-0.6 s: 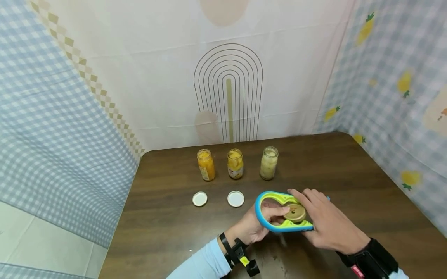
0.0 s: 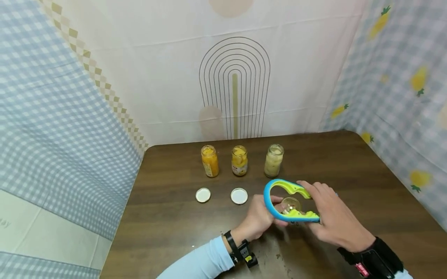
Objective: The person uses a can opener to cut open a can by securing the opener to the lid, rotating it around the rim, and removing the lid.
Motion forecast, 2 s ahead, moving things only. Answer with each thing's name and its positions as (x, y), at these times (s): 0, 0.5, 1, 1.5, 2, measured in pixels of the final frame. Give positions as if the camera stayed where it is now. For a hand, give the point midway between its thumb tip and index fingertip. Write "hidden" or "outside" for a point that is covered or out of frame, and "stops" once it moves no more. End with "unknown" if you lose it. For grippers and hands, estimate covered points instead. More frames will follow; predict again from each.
blue and green jar opener: (294, 202) (308, 200) (311, 201) (314, 200) hidden
gold jar lid with white underside: (290, 206) (279, 205) (278, 200) stops
left hand: (289, 204) (284, 206) (276, 207) (277, 202) unknown
right hand: (306, 200) (319, 201) (319, 205) (323, 206) unknown

